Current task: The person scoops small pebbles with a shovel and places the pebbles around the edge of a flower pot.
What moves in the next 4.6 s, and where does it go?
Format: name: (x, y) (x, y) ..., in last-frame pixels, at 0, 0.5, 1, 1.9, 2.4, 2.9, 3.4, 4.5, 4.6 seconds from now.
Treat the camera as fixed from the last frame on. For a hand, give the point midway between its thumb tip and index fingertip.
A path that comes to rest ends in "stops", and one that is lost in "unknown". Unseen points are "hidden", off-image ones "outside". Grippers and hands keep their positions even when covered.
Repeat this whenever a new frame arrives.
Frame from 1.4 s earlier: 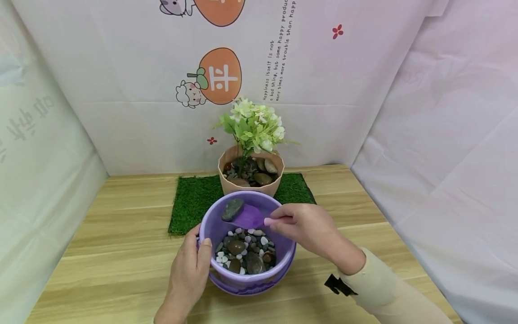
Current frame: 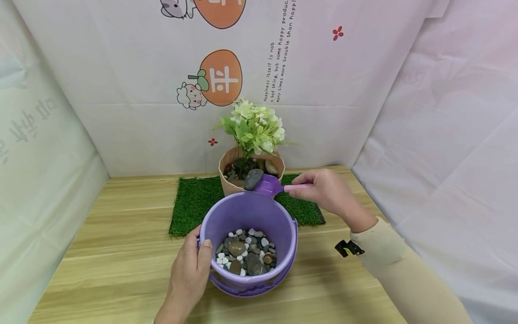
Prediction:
purple toy shovel with pink handle: (273, 186) (277, 180) (282, 177) (292, 178) (292, 175) (292, 171) stops
dark gray oval stone: (253, 179) (257, 173) (263, 172) (273, 173) (272, 171) stops
right hand: (294, 191) (299, 182) (303, 178) (314, 178) (312, 173) (313, 170) stops

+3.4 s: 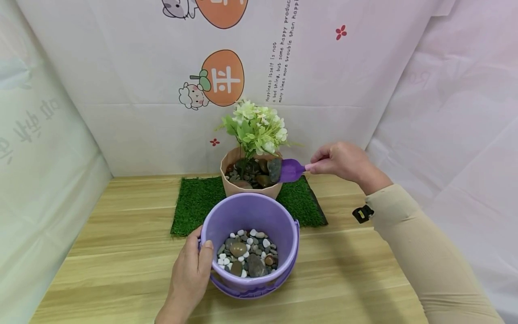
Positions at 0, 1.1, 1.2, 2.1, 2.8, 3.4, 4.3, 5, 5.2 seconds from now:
purple toy shovel with pink handle: (295, 170) (293, 168) (293, 168) (290, 167) (286, 169) (272, 190) (267, 231) (267, 243) (266, 244)
right hand: (315, 169) (313, 168) (312, 168) (312, 167) (311, 170) (300, 190) (287, 222) (286, 233) (285, 234)

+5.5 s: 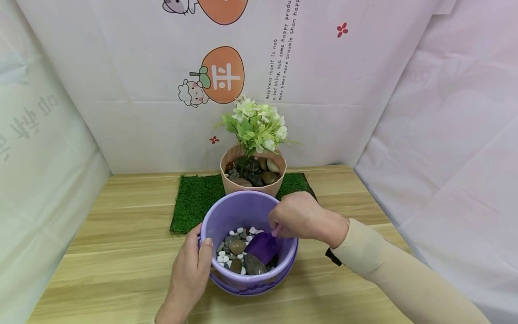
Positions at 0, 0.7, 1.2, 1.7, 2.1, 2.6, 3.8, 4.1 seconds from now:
purple toy shovel with pink handle: (264, 246) (262, 248) (256, 249) (246, 252) (245, 251) (242, 246) (242, 238) (241, 237)
large gray-brown stone: (254, 265) (248, 266) (241, 265) (234, 267) (232, 265) (227, 260) (223, 244) (221, 240)
right hand: (284, 234) (281, 234) (274, 238) (267, 239) (265, 239) (263, 236) (264, 232) (263, 230)

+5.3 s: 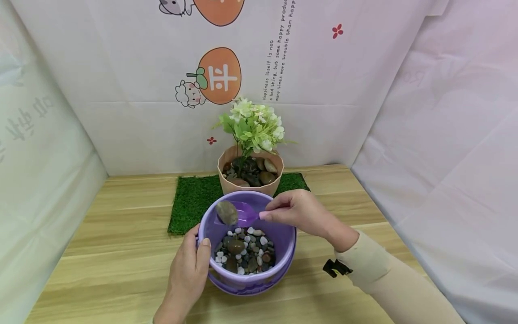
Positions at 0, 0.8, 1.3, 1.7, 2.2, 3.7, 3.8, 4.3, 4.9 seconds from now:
purple toy shovel with pink handle: (248, 214) (260, 188) (263, 178) (264, 176) (266, 173) stops
large gray-brown stone: (227, 212) (252, 181) (257, 168) (261, 167) (264, 166) hidden hidden hidden hidden
right hand: (269, 217) (279, 190) (282, 181) (284, 178) (287, 177) (293, 176) (293, 176) (289, 175) (290, 172)

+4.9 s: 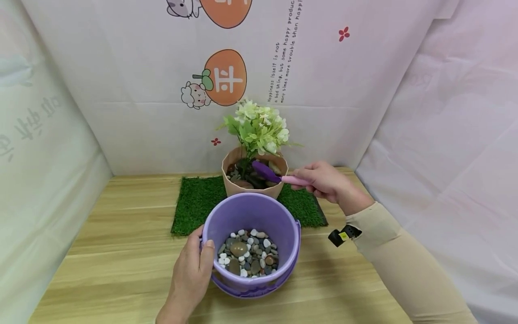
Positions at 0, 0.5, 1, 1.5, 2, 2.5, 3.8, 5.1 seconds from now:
purple toy shovel with pink handle: (270, 173) (269, 172) (269, 175) (263, 205) (260, 226) (259, 228) (253, 236) (240, 244)
smooth tan-brown stone: (239, 248) (239, 248) (239, 248) (239, 248) (239, 248) (239, 248) (239, 248) (222, 254)
right hand: (295, 174) (296, 178) (295, 181) (289, 206) (280, 221) (282, 223) (276, 231) (260, 241)

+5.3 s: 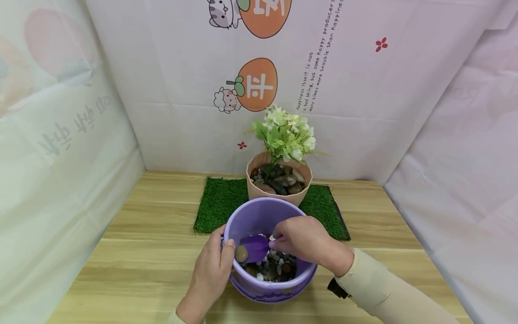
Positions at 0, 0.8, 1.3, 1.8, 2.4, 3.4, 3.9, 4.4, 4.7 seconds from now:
purple toy shovel with pink handle: (258, 247) (258, 243) (260, 239) (261, 235) (262, 233) (275, 190) (278, 180) stops
smooth tan-brown stone: (241, 254) (241, 248) (240, 242) (240, 238) (241, 235) (254, 186) (261, 175) stops
right hand: (278, 246) (279, 243) (283, 238) (286, 236) (288, 234) (298, 198) (299, 188) (296, 188) (292, 187)

